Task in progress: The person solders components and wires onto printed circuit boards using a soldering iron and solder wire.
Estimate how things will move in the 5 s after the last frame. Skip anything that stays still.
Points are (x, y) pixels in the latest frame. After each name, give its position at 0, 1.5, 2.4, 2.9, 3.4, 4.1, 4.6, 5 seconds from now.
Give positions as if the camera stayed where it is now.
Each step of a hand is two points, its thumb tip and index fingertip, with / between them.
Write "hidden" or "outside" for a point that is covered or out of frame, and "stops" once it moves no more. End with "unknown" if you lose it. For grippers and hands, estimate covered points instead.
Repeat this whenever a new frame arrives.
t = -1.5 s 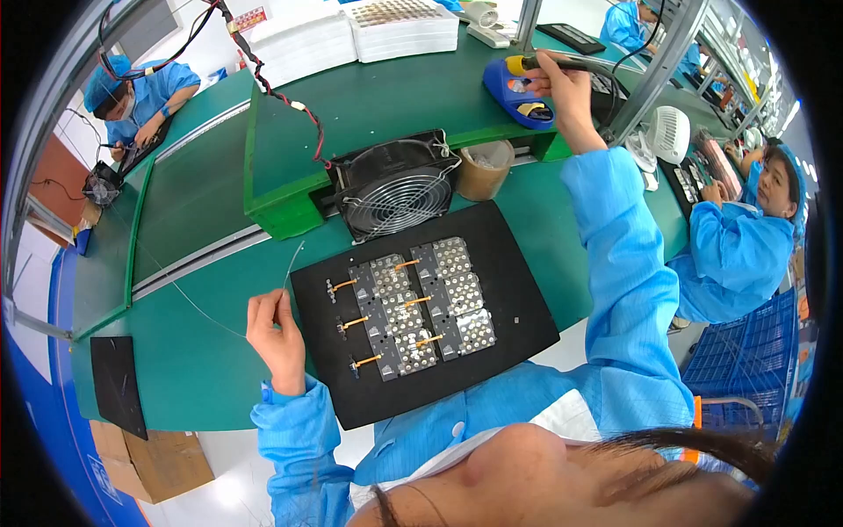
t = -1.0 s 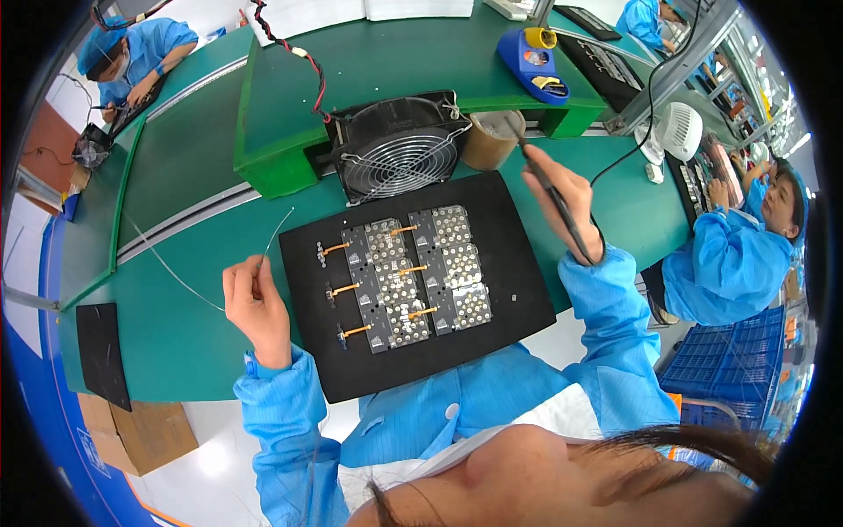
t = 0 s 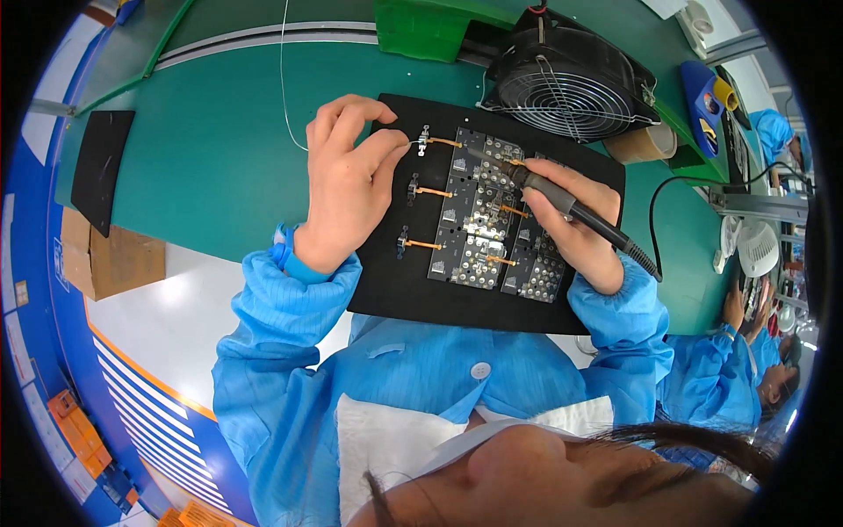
black soldering iron: (558, 198) (553, 196) (555, 191) (557, 191) (560, 190) (572, 199) (686, 234) (651, 237)
thin silver solder wire: (287, 119) (340, 127) (336, 113) (338, 114) (338, 112) (338, 112) (287, 102) (278, 138)
left hand: (393, 148)/(398, 140) (443, 148)/(443, 135) (445, 146)/(445, 136) (446, 147)/(443, 138) (446, 148)/(444, 138) (446, 147)/(443, 138) (384, 153)/(386, 147) (377, 195)/(384, 188)
right hand: (527, 196)/(531, 162) (526, 199)/(527, 164) (527, 197)/(531, 162) (528, 196)/(530, 164) (529, 195)/(531, 162) (543, 204)/(546, 170) (674, 227)/(687, 207) (623, 226)/(637, 199)

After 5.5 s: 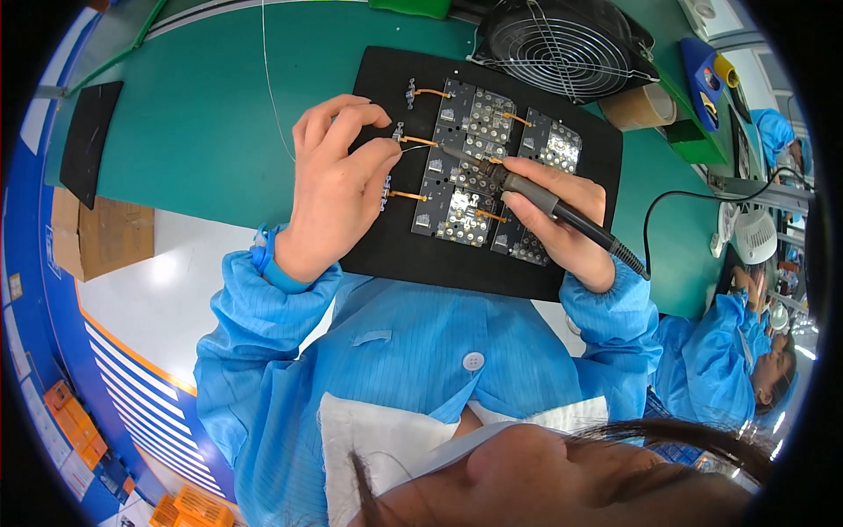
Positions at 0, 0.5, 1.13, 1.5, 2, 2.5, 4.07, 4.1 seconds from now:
black soldering iron: (543, 200) (541, 196) (542, 195) (543, 196) (544, 195) (546, 192) (654, 220) (662, 213)
thin silver solder wire: (278, 121) (305, 111) (312, 106) (313, 107) (313, 107) (314, 108) (252, 92) (253, 85)
left hand: (384, 157)/(389, 152) (406, 147)/(408, 142) (419, 140)/(420, 131) (419, 139)/(420, 130) (420, 140)/(421, 131) (421, 140)/(420, 130) (372, 133)/(372, 128) (365, 134)/(366, 131)
right hand: (506, 199)/(508, 160) (509, 198)/(508, 159) (511, 197)/(509, 159) (511, 198)/(511, 158) (512, 198)/(511, 159) (511, 197)/(512, 159) (637, 212)/(645, 184) (651, 210)/(660, 185)

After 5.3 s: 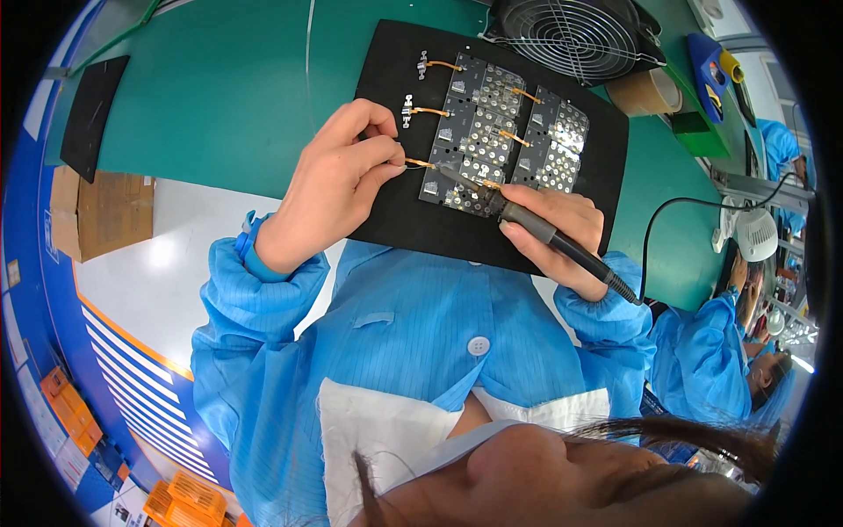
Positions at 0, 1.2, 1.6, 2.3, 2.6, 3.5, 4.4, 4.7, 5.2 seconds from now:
black soldering iron: (533, 224) (532, 224) (533, 224) (536, 220) (536, 220) (537, 223) (633, 230) (683, 215) (673, 185)
thin silver solder wire: (308, 66) (300, 75) (301, 81) (300, 83) (303, 86) (304, 88) (245, 89) (236, 74) (427, 40)
left hand: (390, 169)/(392, 162) (416, 163)/(416, 156) (416, 163)/(416, 157) (417, 163)/(416, 156) (416, 163)/(416, 157) (417, 162)/(417, 156) (355, 130)/(358, 131) (340, 131)/(342, 123) (521, 177)/(529, 170)
right hand: (503, 229)/(507, 187) (505, 227)/(504, 187) (506, 226)/(506, 186) (506, 227)/(506, 184) (505, 228)/(507, 186) (505, 230)/(506, 186) (614, 233)/(624, 198) (672, 211)/(685, 188) (656, 171)/(667, 148)

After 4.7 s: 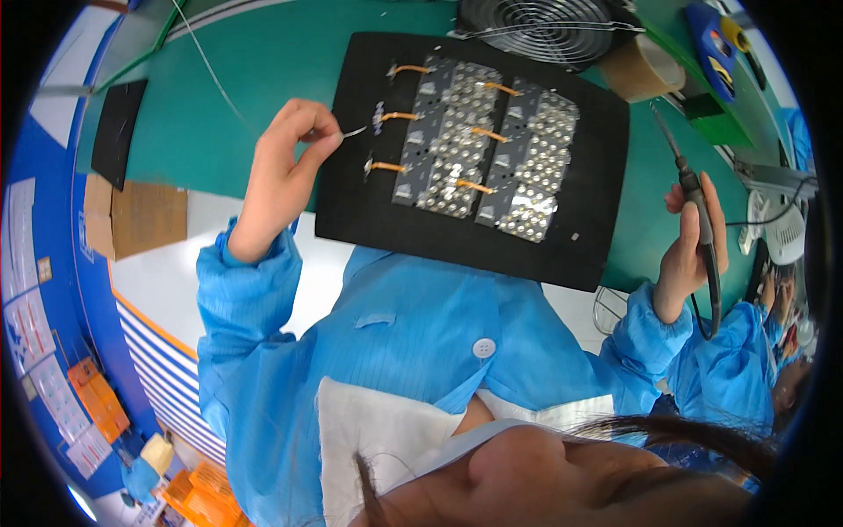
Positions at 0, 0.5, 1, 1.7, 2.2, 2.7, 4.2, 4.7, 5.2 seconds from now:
black soldering iron: (695, 204) (683, 171) (609, 212) (607, 157) (604, 158) (604, 158) (604, 155) (605, 156) (615, 159)
thin silver solder wire: (230, 103) (380, 51) (385, 74) (336, 34) (342, 37) (357, 40) hidden hidden (394, 44)
left hand: (329, 143)/(328, 136) (498, 173)/(503, 165) (523, 213)/(539, 204) (458, 96)/(463, 87) (466, 96)/(470, 89) (476, 99)/(482, 87) unknown
right hand: (682, 201)/(696, 173) (662, 157)/(672, 130) (581, 222)/(581, 177) (580, 157)/(583, 120) (577, 157)/(580, 122) (577, 158)/(577, 122) (576, 156)/(579, 120) (578, 157)/(581, 123) (589, 160)/(591, 127)

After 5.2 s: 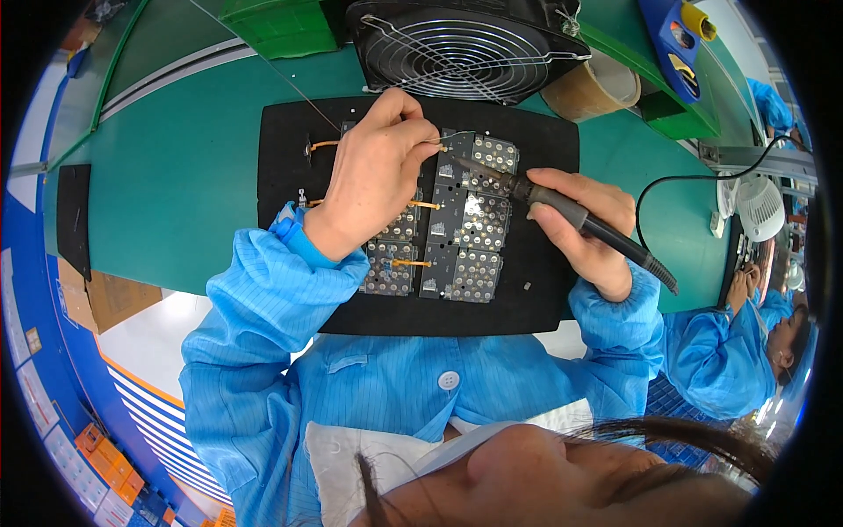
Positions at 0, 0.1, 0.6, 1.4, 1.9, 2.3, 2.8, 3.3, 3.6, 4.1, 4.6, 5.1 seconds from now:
black soldering iron: (564, 207) (585, 211) (646, 168) (542, 260) (541, 260) (542, 258) (543, 261) (543, 261) (546, 259) (546, 261) (548, 262) (662, 185)
thin silver solder wire: (314, 105) (312, 106) (248, 137) (266, 158) (296, 144) (312, 145) (312, 136) (312, 132) (311, 136) (312, 136) (313, 135) (280, 153)
left hand: (425, 149)/(430, 139) (423, 149)/(428, 137) (375, 178)/(378, 171) (394, 206)/(401, 197) (409, 204)/(420, 202) (428, 200)/(429, 191) stops
right hand: (535, 211)/(535, 174) (557, 213)/(560, 178) (628, 161)/(648, 136) (513, 263)/(518, 225) (515, 263)/(518, 227) (515, 260)/(519, 224) (515, 264)/(519, 227) (514, 264)/(519, 226) (515, 263)/(520, 222) (513, 266)/(521, 227) (519, 269)/(525, 226) (649, 179)/(669, 155)

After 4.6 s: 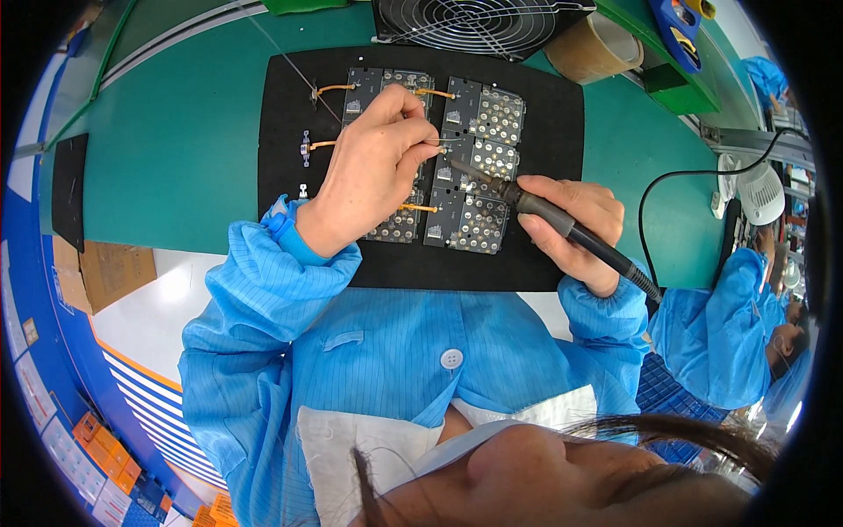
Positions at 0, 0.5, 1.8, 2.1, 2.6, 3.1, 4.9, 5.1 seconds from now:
black soldering iron: (551, 215) (665, 146) (531, 275) (530, 275) (533, 271) (534, 271) hidden (538, 269)
thin silver solder wire: (311, 87) (277, 99) (305, 137) (321, 117) (320, 116) (329, 114) (317, 124) (317, 124)
left hand: (427, 150)/(428, 139) (394, 144)/(395, 135) (396, 213)/(405, 211) (403, 207)/(416, 204) (421, 201)/(423, 191) stops
right hand: (520, 222)/(526, 178) (651, 139)/(670, 115) (505, 270)/(511, 242) stops

